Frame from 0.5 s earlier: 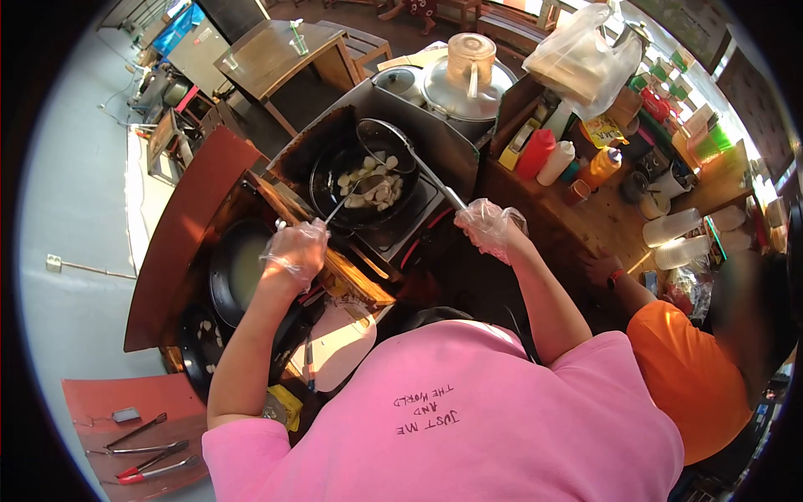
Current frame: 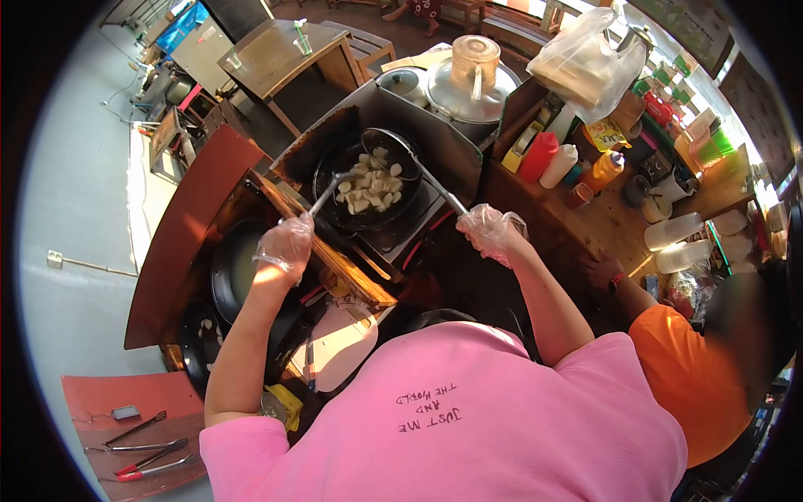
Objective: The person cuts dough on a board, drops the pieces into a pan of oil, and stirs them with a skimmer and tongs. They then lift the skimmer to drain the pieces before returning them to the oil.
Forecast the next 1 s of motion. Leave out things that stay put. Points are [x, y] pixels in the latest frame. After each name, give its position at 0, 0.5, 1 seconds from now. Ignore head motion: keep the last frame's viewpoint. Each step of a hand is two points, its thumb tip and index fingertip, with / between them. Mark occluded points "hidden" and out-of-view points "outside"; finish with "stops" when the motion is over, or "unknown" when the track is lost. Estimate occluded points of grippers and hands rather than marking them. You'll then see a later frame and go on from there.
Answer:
long-handled wire mesh skimmer: [415, 161] [411, 154] [388, 150]
metal tongs: [325, 196] [334, 190] [352, 196]
left hand: [306, 226]/[304, 224] [314, 221]/[315, 214] [336, 232]/[337, 225]
right hand: [456, 222]/[461, 231] [460, 212]/[469, 224] [445, 202]/[452, 213]

